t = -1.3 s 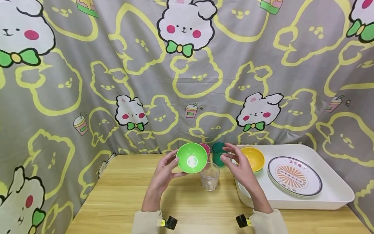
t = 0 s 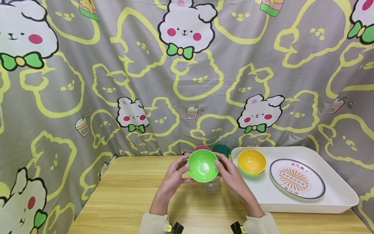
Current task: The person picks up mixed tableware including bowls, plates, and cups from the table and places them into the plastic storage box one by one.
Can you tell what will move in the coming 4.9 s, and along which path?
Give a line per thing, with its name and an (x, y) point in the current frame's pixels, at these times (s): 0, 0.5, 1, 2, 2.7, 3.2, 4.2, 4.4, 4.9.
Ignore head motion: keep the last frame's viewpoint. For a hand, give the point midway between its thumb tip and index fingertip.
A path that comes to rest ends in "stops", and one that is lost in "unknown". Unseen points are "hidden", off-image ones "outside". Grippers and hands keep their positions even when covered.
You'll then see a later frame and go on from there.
light green plastic bowl: (203, 166) (204, 167) (211, 163) (243, 156) (250, 161) stops
left hand: (191, 161) (192, 161) (197, 161) (209, 175) stops
right hand: (214, 158) (215, 158) (222, 154) (253, 144) (258, 150) (262, 152) (259, 147) (257, 148) (253, 151)

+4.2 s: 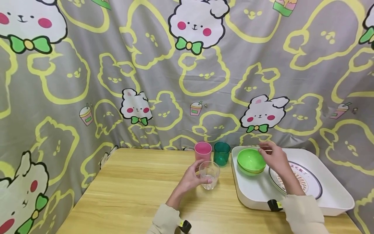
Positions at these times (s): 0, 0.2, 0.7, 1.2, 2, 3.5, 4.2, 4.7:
clear plastic cup: (209, 175) (209, 175) (209, 175) (209, 174) (207, 168) (212, 167) (216, 168) (221, 170)
left hand: (209, 171) (209, 171) (209, 171) (209, 170) (206, 163) (210, 163) (213, 165) (215, 166)
right hand: (260, 147) (259, 147) (255, 150) (252, 155) (246, 158) (224, 166) (219, 168) (223, 169)

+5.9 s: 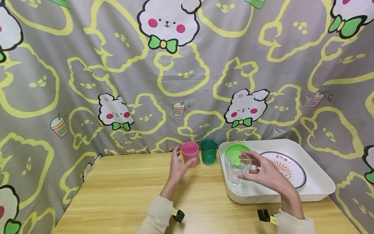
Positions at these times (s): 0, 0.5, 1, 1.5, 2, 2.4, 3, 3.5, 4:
clear plastic cup: (237, 168) (243, 174) (243, 180) (243, 181) stops
pink plastic cup: (190, 153) (190, 153) (190, 153) (190, 153) (189, 154) (188, 155) (181, 156) (178, 157) (178, 157)
left hand: (186, 153) (189, 152) (190, 152) (189, 152) (189, 153) (188, 152) (181, 152) (177, 153) (177, 154)
right hand: (241, 164) (248, 172) (248, 179) (247, 181) (248, 181) (250, 177) (245, 160) (242, 153) (231, 153)

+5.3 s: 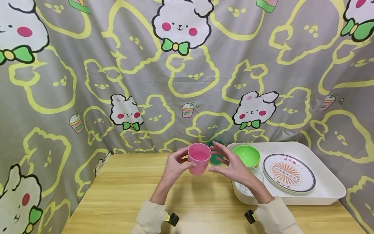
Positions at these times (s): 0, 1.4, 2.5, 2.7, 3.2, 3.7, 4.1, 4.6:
pink plastic cup: (199, 159) (217, 159) (259, 164) (260, 166) (254, 171) stops
translucent dark green cup: (216, 153) (216, 153) (216, 153) (216, 153) (217, 149) (218, 150) (214, 150) (206, 153)
left hand: (196, 155) (206, 151) (211, 149) (213, 150) (215, 150) (216, 151) (212, 151) (203, 154)
right hand: (211, 156) (220, 156) (260, 163) (262, 167) (257, 171) (258, 170) (258, 168) (257, 162)

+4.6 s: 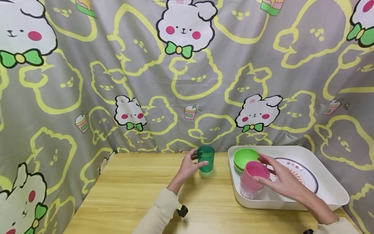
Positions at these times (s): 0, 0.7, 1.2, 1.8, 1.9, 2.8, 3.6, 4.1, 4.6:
translucent dark green cup: (206, 159) (197, 164) (193, 165) (196, 163) (197, 164) (206, 167) (230, 158) (256, 158) (256, 163)
left hand: (204, 156) (195, 159) (193, 162) (195, 160) (196, 160) (204, 164) (191, 164) (177, 164) (165, 171)
right hand: (258, 166) (249, 160) (235, 159) (219, 158) (216, 158) (211, 164) (239, 153) (264, 152) (266, 160)

